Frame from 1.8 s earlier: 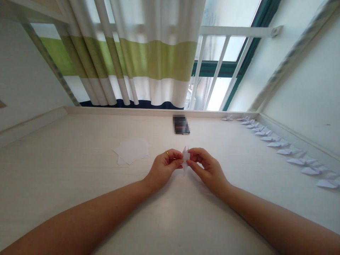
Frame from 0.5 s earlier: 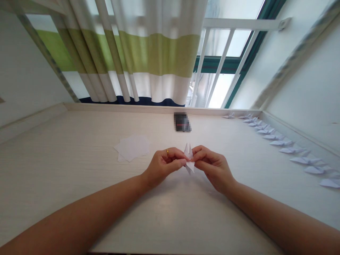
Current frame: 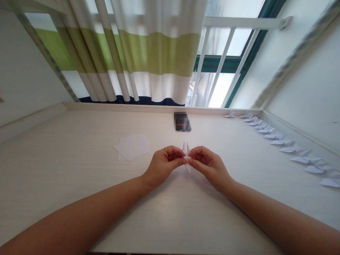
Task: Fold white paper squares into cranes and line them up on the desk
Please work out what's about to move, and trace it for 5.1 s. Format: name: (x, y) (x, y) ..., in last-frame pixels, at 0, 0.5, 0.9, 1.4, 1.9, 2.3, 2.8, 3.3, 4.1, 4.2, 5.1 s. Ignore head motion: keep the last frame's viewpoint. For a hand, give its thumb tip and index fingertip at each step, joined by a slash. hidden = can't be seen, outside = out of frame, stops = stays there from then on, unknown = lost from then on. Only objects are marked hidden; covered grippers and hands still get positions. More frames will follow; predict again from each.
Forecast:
left hand: (188, 160)/(185, 156) (188, 158)/(183, 156) (188, 158)/(182, 155) (189, 161)/(176, 152) (187, 158)/(175, 148) (187, 158)/(178, 147) (190, 163)/(187, 157) (192, 162)/(186, 162) (191, 163)/(186, 164) stops
right hand: (188, 160)/(191, 157) (188, 158)/(190, 160) (189, 157)/(192, 157) (188, 159)/(194, 167) (188, 159)/(189, 166) (187, 161)/(189, 168) (188, 159)/(189, 161) (190, 158)/(189, 161) stops

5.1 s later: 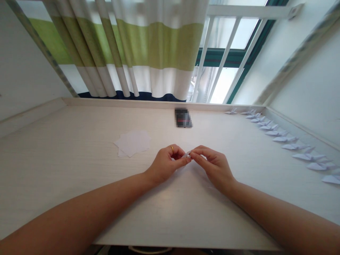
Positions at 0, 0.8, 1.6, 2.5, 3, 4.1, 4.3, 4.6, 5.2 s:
white paper crane: (188, 156) (187, 156) (190, 155) (190, 157) (190, 157) (188, 156) (189, 157) (189, 158) (187, 167)
left hand: (192, 158)/(185, 159) (192, 159)/(184, 160) (192, 157)/(192, 160) (190, 160)/(191, 166) (190, 157)/(194, 164) (192, 159)/(189, 162) (193, 160)/(190, 162) (193, 162)/(189, 163) (194, 167)/(190, 167)
right hand: (193, 153)/(188, 158) (189, 156)/(191, 161) (193, 152)/(193, 156) (193, 156)/(194, 158) (194, 154)/(195, 156) (194, 152)/(194, 157) (195, 151)/(193, 153) (196, 152)/(195, 155) (196, 162)/(196, 162)

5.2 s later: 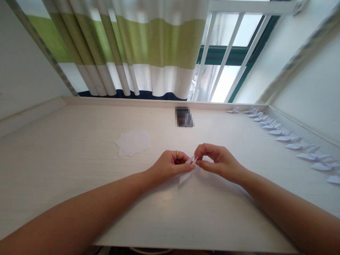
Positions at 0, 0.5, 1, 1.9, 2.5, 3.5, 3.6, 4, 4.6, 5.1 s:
white paper crane: (189, 167) (187, 169) (186, 167) (186, 167) (186, 166) (192, 157) (192, 157) (195, 161) (186, 163) (187, 168)
left hand: (196, 167)/(192, 167) (196, 164)/(192, 167) (196, 163)/(192, 165) (195, 162)/(191, 164) (196, 159)/(194, 162) (192, 159)/(196, 159) (191, 160)/(196, 159) (192, 163)/(200, 160) (190, 155)/(190, 156) (194, 158)/(194, 160)
right hand: (198, 162)/(198, 162) (200, 163)/(198, 166) (198, 162)/(196, 162) (198, 160)/(192, 160) (198, 161)/(195, 163) (194, 158)/(194, 156) (195, 158)/(195, 157) (197, 162)/(200, 160) (195, 155)/(191, 155) (200, 158)/(197, 160)

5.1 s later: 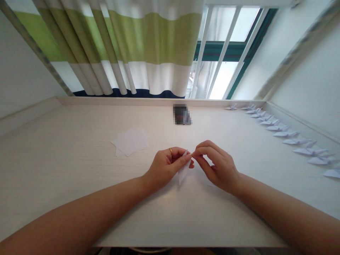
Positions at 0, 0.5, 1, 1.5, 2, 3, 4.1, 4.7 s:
white paper crane: (185, 166) (184, 168) (191, 157) (190, 159) (191, 160) (191, 161) (186, 156) (186, 157)
left hand: (191, 156)/(192, 158) (192, 156)/(190, 158) (186, 160)/(193, 155) (183, 160)/(192, 156) (186, 163)/(192, 159) (187, 163)/(191, 164) (189, 157)/(189, 159) (191, 156)/(188, 157)
right hand: (197, 156)/(194, 158) (199, 159)/(193, 159) (197, 150)/(196, 159) (193, 160)/(192, 164) (193, 161)/(195, 166) (197, 163)/(199, 168) (194, 158)/(192, 163) (191, 154)/(190, 158)

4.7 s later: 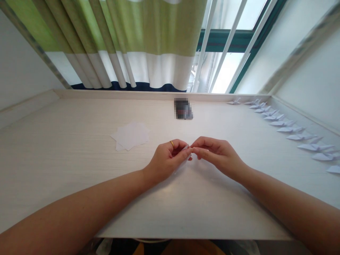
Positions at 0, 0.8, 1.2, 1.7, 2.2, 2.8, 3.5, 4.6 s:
white paper crane: (188, 152) (183, 163) (191, 150) (193, 147) (191, 152) (194, 155) (193, 152) (192, 149)
left hand: (193, 151)/(190, 152) (193, 147)/(191, 156) (196, 156)/(192, 152) (191, 148)/(182, 135) (194, 153)/(189, 160) (193, 154)/(187, 161) (192, 149)/(184, 156) (187, 148)/(181, 155)
right hand: (193, 148)/(192, 152) (191, 152)/(193, 156) (198, 145)/(200, 152) (201, 145)/(207, 153) (209, 135)/(199, 140) (196, 151)/(197, 161) (195, 146)/(204, 161) (208, 143)/(215, 161)

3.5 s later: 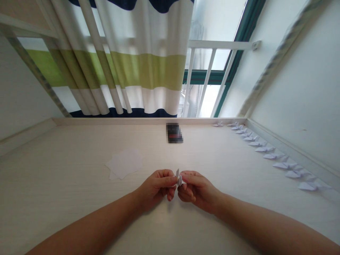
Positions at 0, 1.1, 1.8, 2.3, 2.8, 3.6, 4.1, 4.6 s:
left hand: (178, 177)/(172, 184) (174, 176)/(169, 183) (173, 175)/(168, 182) (179, 179)/(174, 186) (175, 174)/(168, 183) (171, 175)/(166, 182) (172, 171)/(168, 187) (168, 171)/(162, 182)
right hand: (181, 174)/(188, 188) (191, 171)/(196, 188) (192, 168)/(197, 189) (181, 174)/(182, 187) (184, 172)/(190, 186) (187, 169)/(194, 185) (186, 171)/(194, 187) (191, 168)/(198, 184)

